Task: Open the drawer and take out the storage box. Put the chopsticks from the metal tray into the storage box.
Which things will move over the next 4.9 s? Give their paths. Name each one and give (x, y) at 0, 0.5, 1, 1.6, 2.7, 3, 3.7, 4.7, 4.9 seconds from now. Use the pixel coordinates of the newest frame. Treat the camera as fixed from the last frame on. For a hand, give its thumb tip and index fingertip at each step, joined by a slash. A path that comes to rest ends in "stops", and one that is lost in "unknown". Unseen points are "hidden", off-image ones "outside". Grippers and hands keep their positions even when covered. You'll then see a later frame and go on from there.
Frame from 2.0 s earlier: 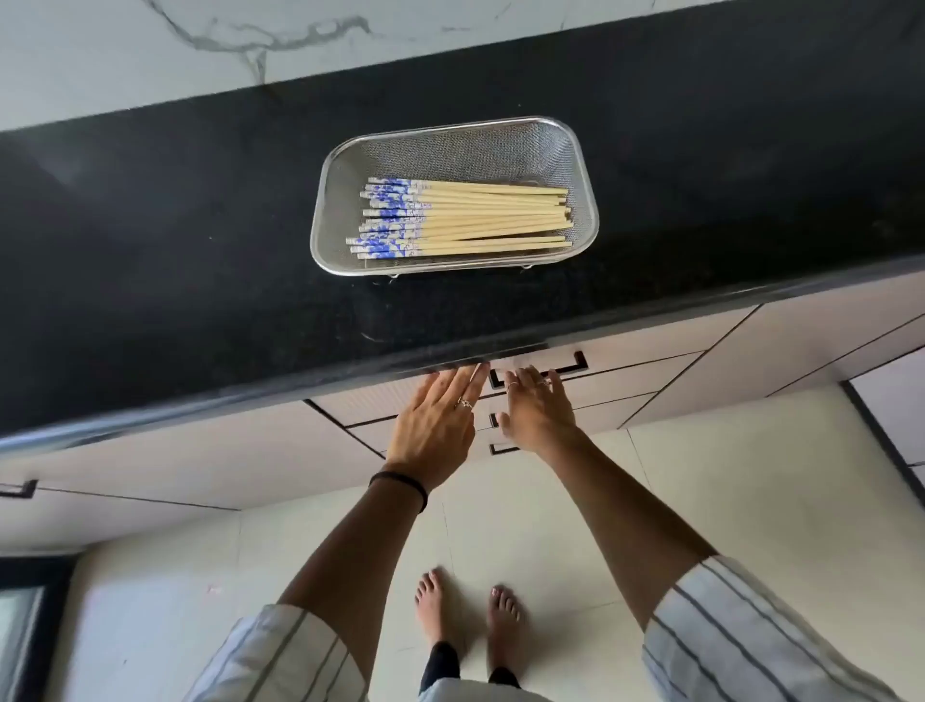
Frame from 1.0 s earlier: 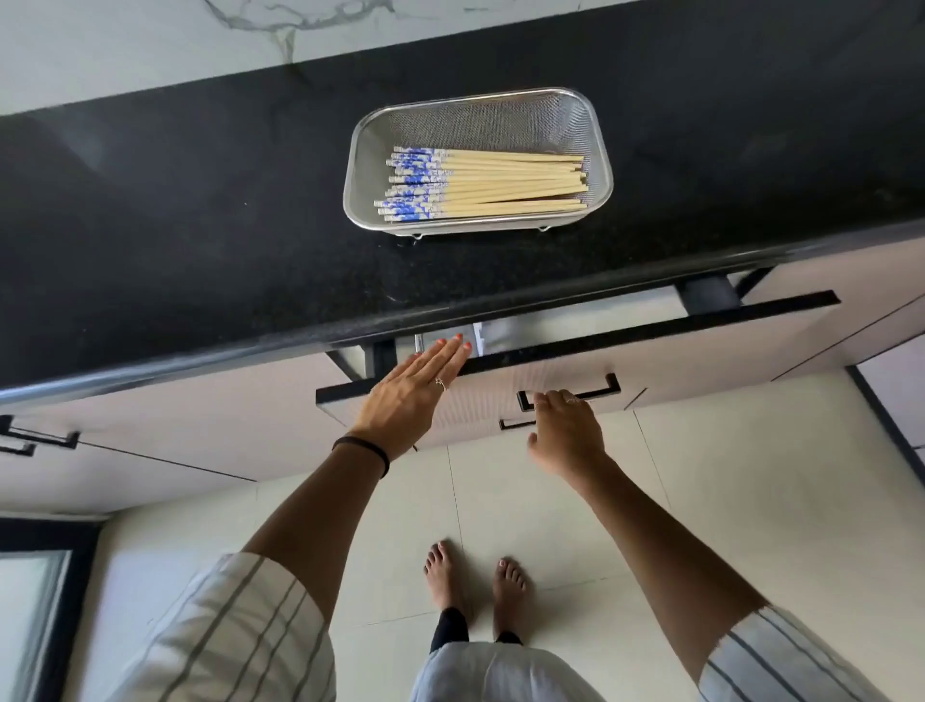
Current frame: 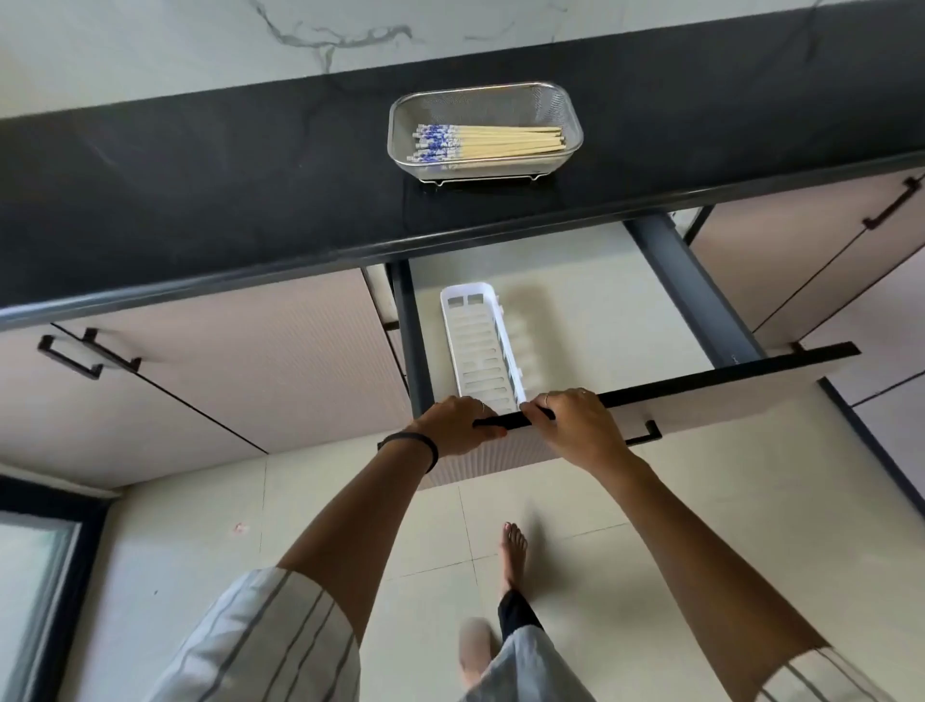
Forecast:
wide drawer with black handle: (578, 333) (596, 373) (605, 388) (571, 392) stops
bunch of blue-patterned wooden chopsticks: hidden hidden hidden hidden hidden hidden (463, 135) (494, 67) (511, 129)
left hand: (502, 427)/(497, 423) (529, 515)/(518, 501) (523, 534)/(520, 517) (490, 439)/(489, 448) (380, 172)/(371, 122) (411, 174)/(385, 110) (423, 197)/(402, 143) (412, 178)/(409, 159) (407, 175)/(410, 163)
right hand: (525, 403)/(544, 428) (540, 472)/(577, 511) (545, 500)/(585, 516) (493, 411)/(492, 427) (447, 140)/(451, 124) (478, 156)/(489, 132) (485, 164)/(475, 143) (529, 115)/(521, 106) (541, 167)/(529, 174)

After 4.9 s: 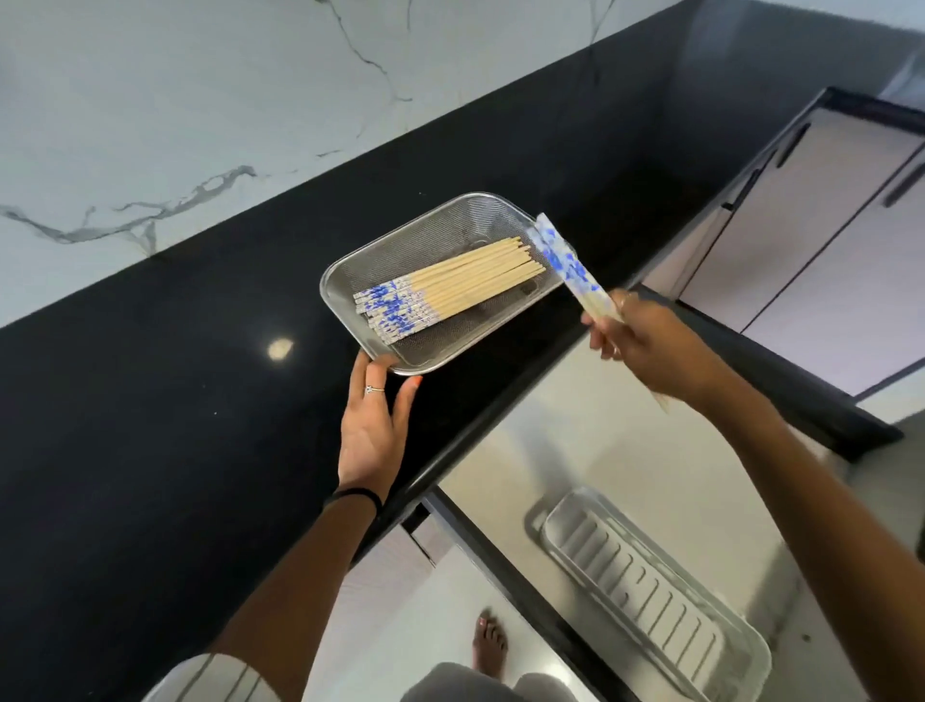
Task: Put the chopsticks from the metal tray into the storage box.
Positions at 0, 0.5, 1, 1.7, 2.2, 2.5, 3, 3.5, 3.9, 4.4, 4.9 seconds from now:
bunch of blue-patterned wooden chopsticks: (601, 308) (649, 558) (636, 596) (624, 606) (622, 603) (620, 602) (626, 606) (621, 601) stops
bunch of blue-patterned wooden chopsticks: hidden hidden hidden hidden hidden hidden hidden hidden (464, 303) (467, 305) (463, 250)
left hand: (411, 377)/(402, 357) (450, 417)/(394, 349) stops
right hand: (605, 318)/(587, 328) (639, 555)/(630, 569) (629, 587)/(630, 578) (627, 585)/(612, 586) (617, 570)/(612, 581) (606, 561)/(607, 575) (617, 568)/(607, 567) (538, 332)/(529, 325) (466, 326)/(462, 302) (478, 314)/(455, 302) (470, 252)/(450, 240)

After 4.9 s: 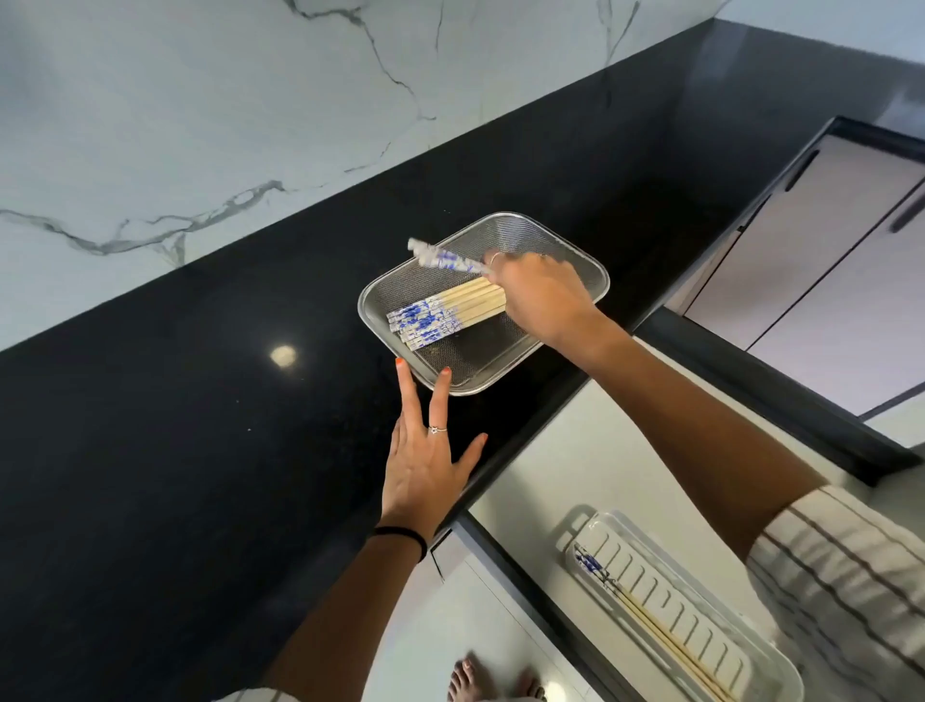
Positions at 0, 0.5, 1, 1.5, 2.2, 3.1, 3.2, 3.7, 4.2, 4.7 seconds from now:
bunch of blue-patterned wooden chopsticks: (506, 274) (682, 444) (650, 582) (642, 606) (642, 610) (640, 610) (641, 610) (652, 612) stops
right hand: (513, 276)/(493, 264) (683, 465)/(671, 459) (650, 581)/(650, 572) (642, 582)/(631, 576) (659, 587)/(634, 574) (660, 610)/(635, 570) (653, 613)/(630, 573) (660, 611)/(629, 572) (587, 352)/(573, 351) (490, 334)/(476, 305)

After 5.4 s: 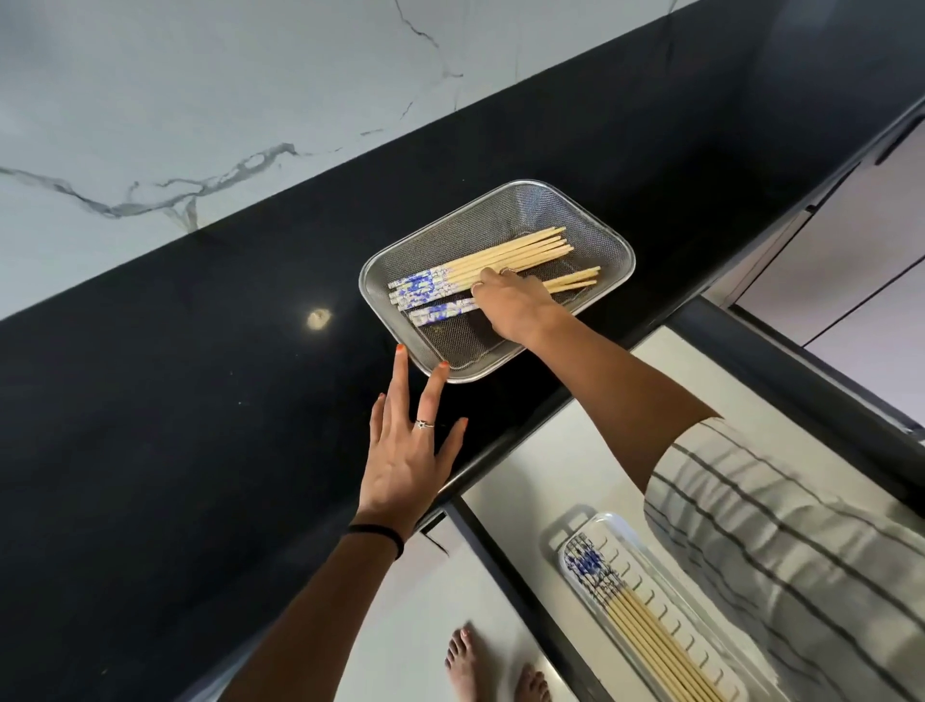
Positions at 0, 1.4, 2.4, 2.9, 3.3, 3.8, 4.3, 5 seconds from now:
bunch of blue-patterned wooden chopsticks: (506, 295) (671, 600) (683, 612) (670, 621) (666, 618) (667, 617) (666, 614) (682, 627)
right hand: (505, 307)/(484, 293) (651, 599)/(647, 607) (656, 624)/(658, 607) (665, 630)/(635, 578) (705, 696)/(656, 627) (682, 655)/(651, 620) (670, 666)/(639, 604) (671, 663)/(656, 598)

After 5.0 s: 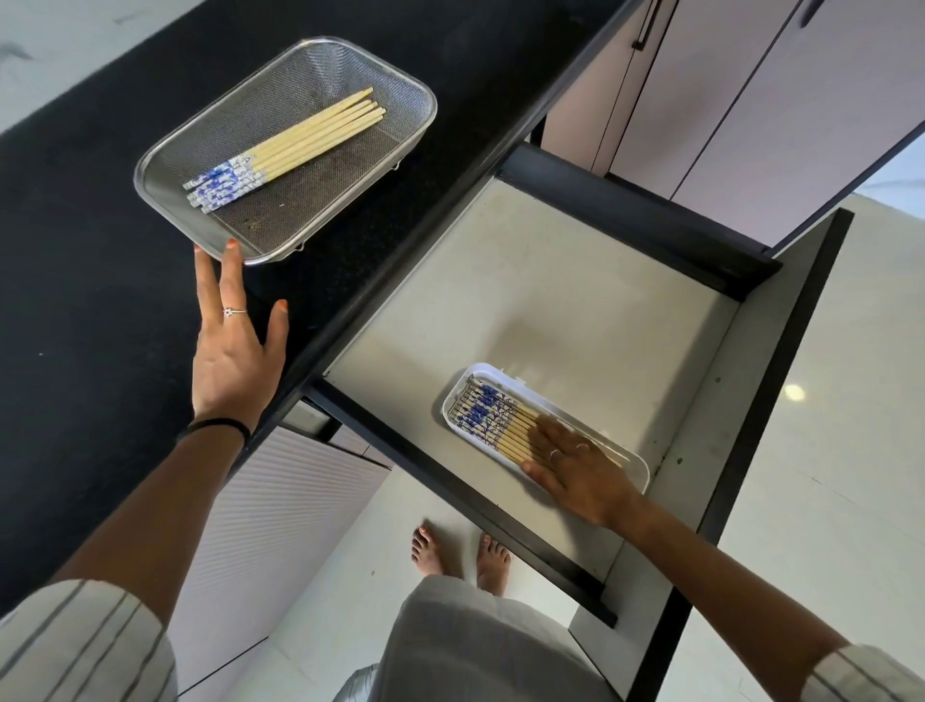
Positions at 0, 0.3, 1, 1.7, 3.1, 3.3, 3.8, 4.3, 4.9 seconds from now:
bunch of blue-patterned wooden chopsticks: hidden hidden hidden hidden (306, 170) (311, 169) (296, 154) (356, 112) (529, 406)
left hand: (281, 303)/(231, 240) (281, 303)/(231, 240) (280, 304)/(232, 241) (284, 307)/(235, 245) (284, 302)/(246, 247) stops
right hand: (531, 462)/(534, 426) (522, 460)/(538, 426) (523, 468)/(536, 437) (485, 377)/(477, 384) (308, 184)/(288, 156) (311, 184)/(288, 156) (312, 161)/(287, 140) (366, 119)/(331, 89) (528, 412)/(519, 428)

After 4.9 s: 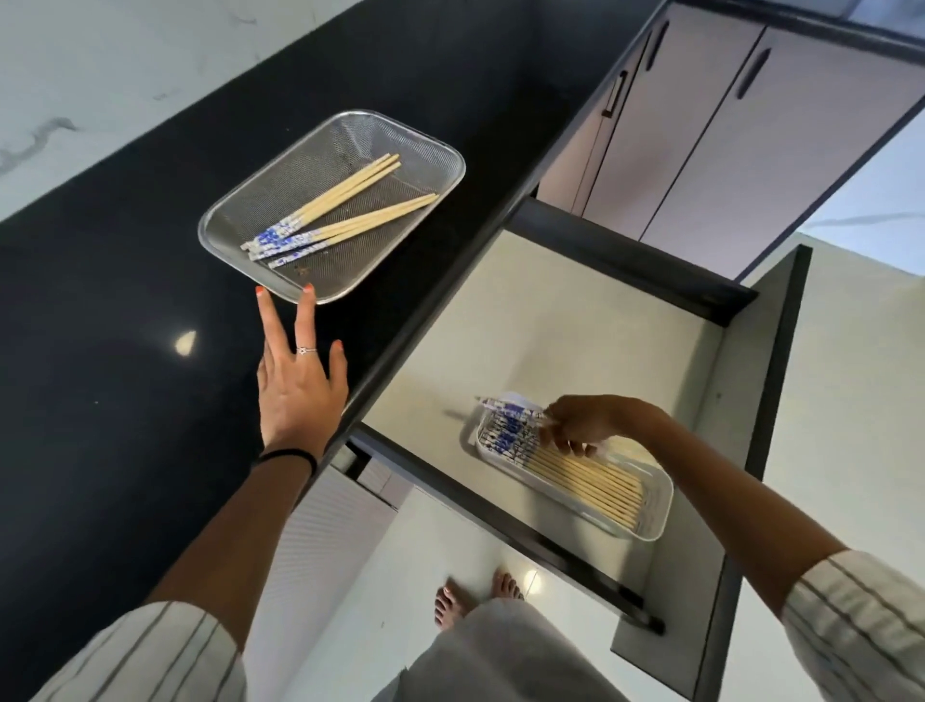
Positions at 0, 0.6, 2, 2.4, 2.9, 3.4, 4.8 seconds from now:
bunch of blue-patterned wooden chopsticks: (561, 427) (573, 462) (570, 462) stops
right hand: (559, 433)/(553, 448) (545, 454)/(539, 456) (547, 465)/(539, 450) (552, 468)/(547, 462) (555, 479)/(556, 477) (564, 478)/(558, 484) (568, 478)/(533, 462)

